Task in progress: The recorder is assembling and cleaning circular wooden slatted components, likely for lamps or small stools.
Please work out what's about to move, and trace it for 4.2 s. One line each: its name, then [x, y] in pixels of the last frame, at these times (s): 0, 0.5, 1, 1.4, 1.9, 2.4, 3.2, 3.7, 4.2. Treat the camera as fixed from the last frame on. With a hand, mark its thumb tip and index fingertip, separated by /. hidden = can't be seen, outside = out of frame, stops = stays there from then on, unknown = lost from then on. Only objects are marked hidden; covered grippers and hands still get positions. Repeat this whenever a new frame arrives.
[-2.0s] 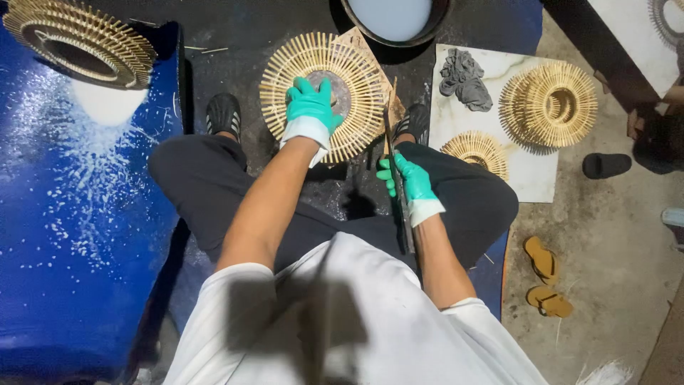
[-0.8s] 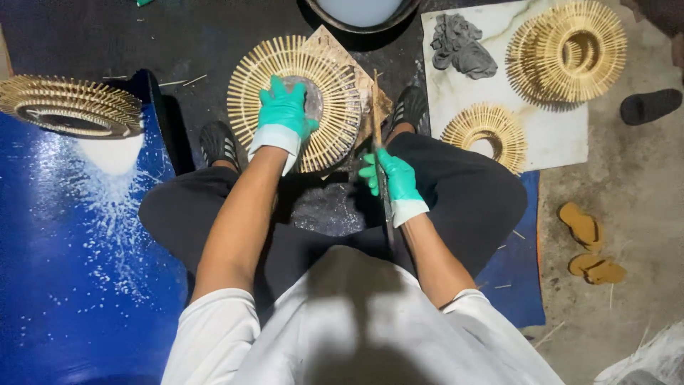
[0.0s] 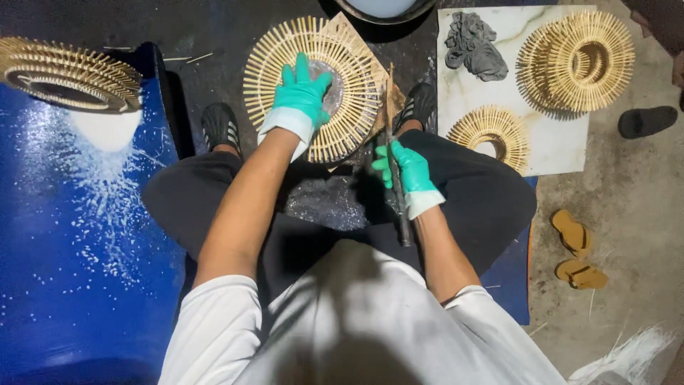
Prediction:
large slatted bamboo ring: [312, 90] [314, 89] [312, 88] [314, 87] [315, 84] [318, 78] [318, 79] [323, 80] [334, 81]
long metal knife: [395, 169] [402, 168] [398, 166] [401, 170] [392, 162] [393, 170] [391, 159] [395, 157] [437, 134]
round metal hub with square peg: [316, 89] [316, 93] [318, 90] [323, 90] [333, 97] [334, 100] [333, 104] [321, 187] [321, 187]
left hand: [326, 118]/[330, 78] [326, 117]/[320, 66] [328, 120]/[324, 69] [324, 119]/[329, 71] [325, 109]/[318, 61] [320, 113]/[298, 75] [302, 108]/[300, 83] [272, 102]/[258, 86] [285, 111]/[284, 99]
right hand: [396, 143]/[380, 153] [407, 136]/[388, 144] [399, 140]/[383, 151] [401, 138]/[386, 149] [396, 136]/[379, 147] [400, 137]/[382, 145] [394, 128]/[377, 138] [401, 124]/[382, 134] [435, 124]/[415, 126]

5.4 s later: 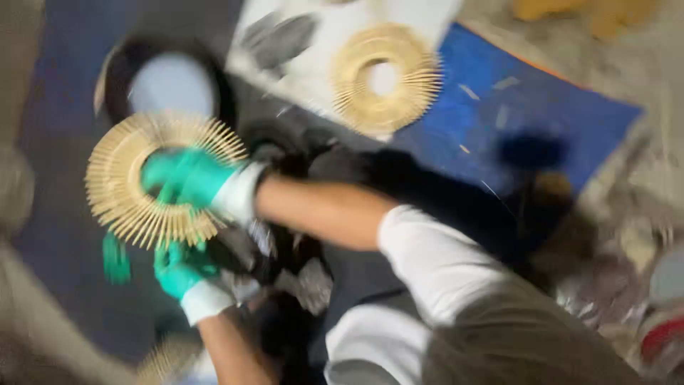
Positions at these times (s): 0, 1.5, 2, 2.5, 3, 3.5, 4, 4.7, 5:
large slatted bamboo ring: [168, 178] [393, 45] stops
large slatted bamboo ring: outside outside outside outside outside outside [175, 322] [258, 247] [262, 233]
small slatted bamboo ring: hidden hidden hidden hidden outside [251, 365] stops
long metal knife: hidden [153, 210] [241, 181] [212, 183] [228, 187] [264, 161] [300, 181] [308, 162] [305, 161]
right hand: [146, 176]/[145, 185] [127, 220]/[150, 227] [187, 166]/[203, 174] [194, 185]/[215, 188] [204, 183]/[219, 189] [251, 172]/[255, 174] [277, 178]/[274, 190] [289, 179]/[294, 170] [291, 180]/[298, 171]

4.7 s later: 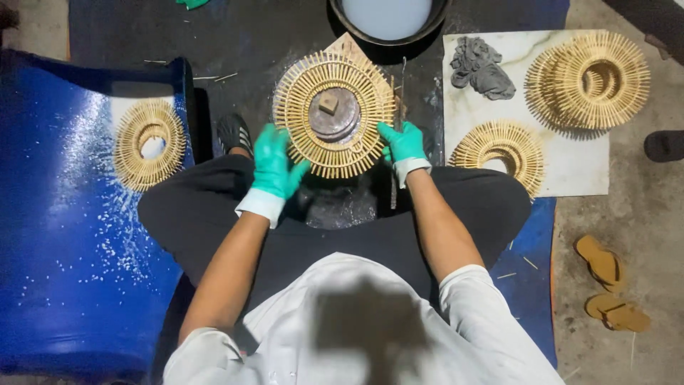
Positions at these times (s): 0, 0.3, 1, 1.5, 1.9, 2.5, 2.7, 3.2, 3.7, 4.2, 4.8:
large slatted bamboo ring: [333, 114] [339, 119] [340, 121] [340, 120] [339, 115] [345, 116] [339, 121] [346, 122] [338, 124] [331, 125] [330, 123]
long metal knife: [399, 134] [403, 130] [402, 125] [403, 124] [399, 120] [404, 125] [414, 124] [401, 110] [396, 136] [405, 162] [399, 185]
round metal hub with square peg: [332, 110] [332, 110] [332, 110] [332, 110] [341, 116] [346, 117] [339, 120] [344, 124] [337, 123] [332, 126] [331, 124]
left hand: [306, 168]/[293, 136] [296, 141]/[279, 130] [297, 142]/[286, 135] [297, 139]/[282, 130] [351, 144]/[361, 102] [351, 145]/[366, 106] [349, 145]/[350, 109] [353, 152]/[353, 104] [342, 153]/[355, 110] [338, 151]/[322, 106] [339, 149]/[320, 105]
right hand: [379, 122]/[386, 124] [382, 124]/[390, 128] [384, 125]/[391, 128] [383, 124]/[392, 126] [385, 122]/[400, 123] [390, 124]/[397, 130] [398, 122]/[413, 128] [379, 115]/[388, 117] [384, 128]/[389, 137] [407, 151]/[402, 140] [404, 171]/[400, 163]

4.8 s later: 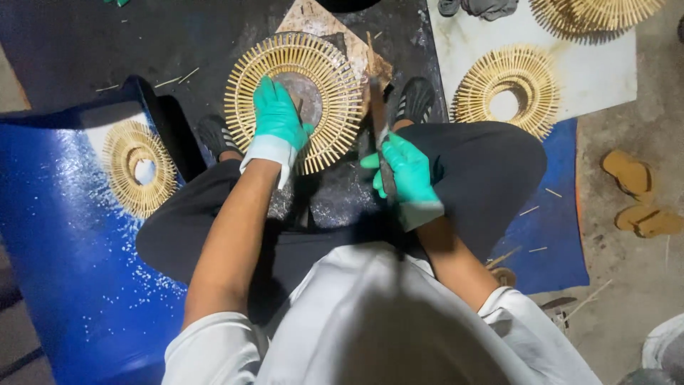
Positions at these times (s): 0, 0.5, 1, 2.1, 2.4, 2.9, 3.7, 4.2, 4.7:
large slatted bamboo ring: [293, 103] [290, 104] [289, 101] [293, 99] [291, 94] [291, 85] [298, 94] [303, 98] [297, 92]
long metal knife: [384, 160] [385, 162] [383, 164] [371, 154] [389, 160] [382, 152] [386, 157] [377, 151] [388, 160]
round metal hub with square peg: [294, 104] [291, 105] [293, 104] [296, 101] [293, 96] [294, 87] [301, 96] [305, 99] [299, 92]
left hand: [312, 129]/[275, 83] [312, 131]/[285, 82] [313, 131]/[288, 81] [302, 122]/[294, 77] [311, 124]/[295, 75] [314, 122]/[283, 75] [318, 120]/[308, 73] [319, 119]/[296, 74] [310, 125]/[305, 77]
right hand: [386, 146]/[380, 134] [385, 148]/[378, 137] [383, 146]/[371, 140] [373, 137]/[363, 131] [388, 144]/[377, 139] [384, 140]/[375, 139] [386, 143]/[377, 139] [374, 139]/[366, 129] [386, 142]/[377, 142]

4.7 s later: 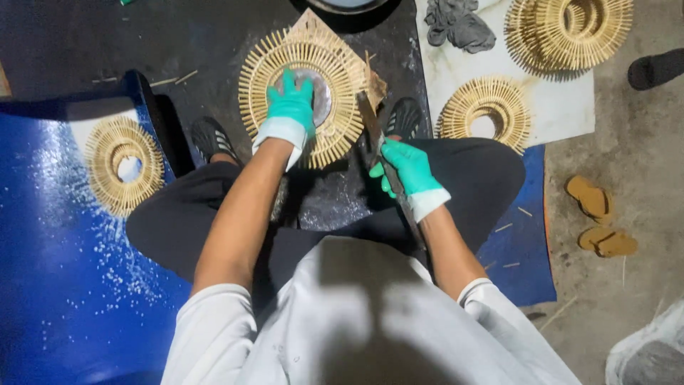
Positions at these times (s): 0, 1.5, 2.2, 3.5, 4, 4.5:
large slatted bamboo ring: [302, 98] [303, 108] [302, 107] [305, 113] [318, 130] [314, 127]
long metal knife: [388, 166] [385, 169] [390, 167] [395, 123] [358, 82] [358, 82]
round metal hub with square peg: [303, 98] [303, 108] [303, 108] [304, 114] [316, 131] [314, 129]
left hand: [312, 131]/[311, 85] [315, 137]/[308, 92] [313, 137]/[296, 91] [274, 120]/[260, 98] [283, 136]/[276, 121] [305, 140]/[277, 117]
right hand: [388, 148]/[379, 148] [383, 153]/[373, 146] [389, 152]/[381, 143] [387, 111]/[394, 90] [383, 87]/[385, 80] [289, 107]/[308, 99]

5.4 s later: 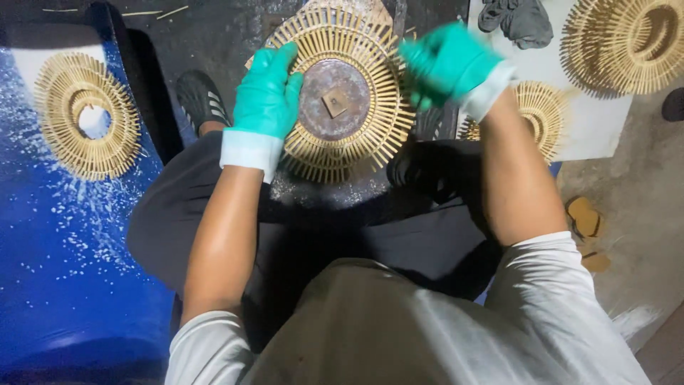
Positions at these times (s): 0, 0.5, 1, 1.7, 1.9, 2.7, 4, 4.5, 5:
large slatted bamboo ring: [335, 97] [337, 99] [339, 80] [336, 78] [337, 76] [295, 21] [330, 75] [334, 89] [317, 88]
round metal hub with square peg: [335, 99] [337, 101] [338, 82] [337, 83] [337, 83] [351, 101] [349, 88] [347, 96] [326, 97]
left hand: [296, 77]/[295, 48] [291, 85]/[303, 60] [281, 69]/[285, 52] [311, 85]/[305, 35] [325, 103]/[308, 48] [182, 63]/[173, 9] [347, 132]/[356, 54] [339, 127]/[331, 68] [311, 103]/[304, 75]
right hand: [399, 48]/[416, 77] [373, 73]/[385, 97] outside/[459, 9] [354, 41]/[376, 52] [373, 31]/[392, 42] [441, 17]/[448, 5] [385, 62]/[405, 51] [406, 58]/[425, 53] [425, 50]/[443, 44]

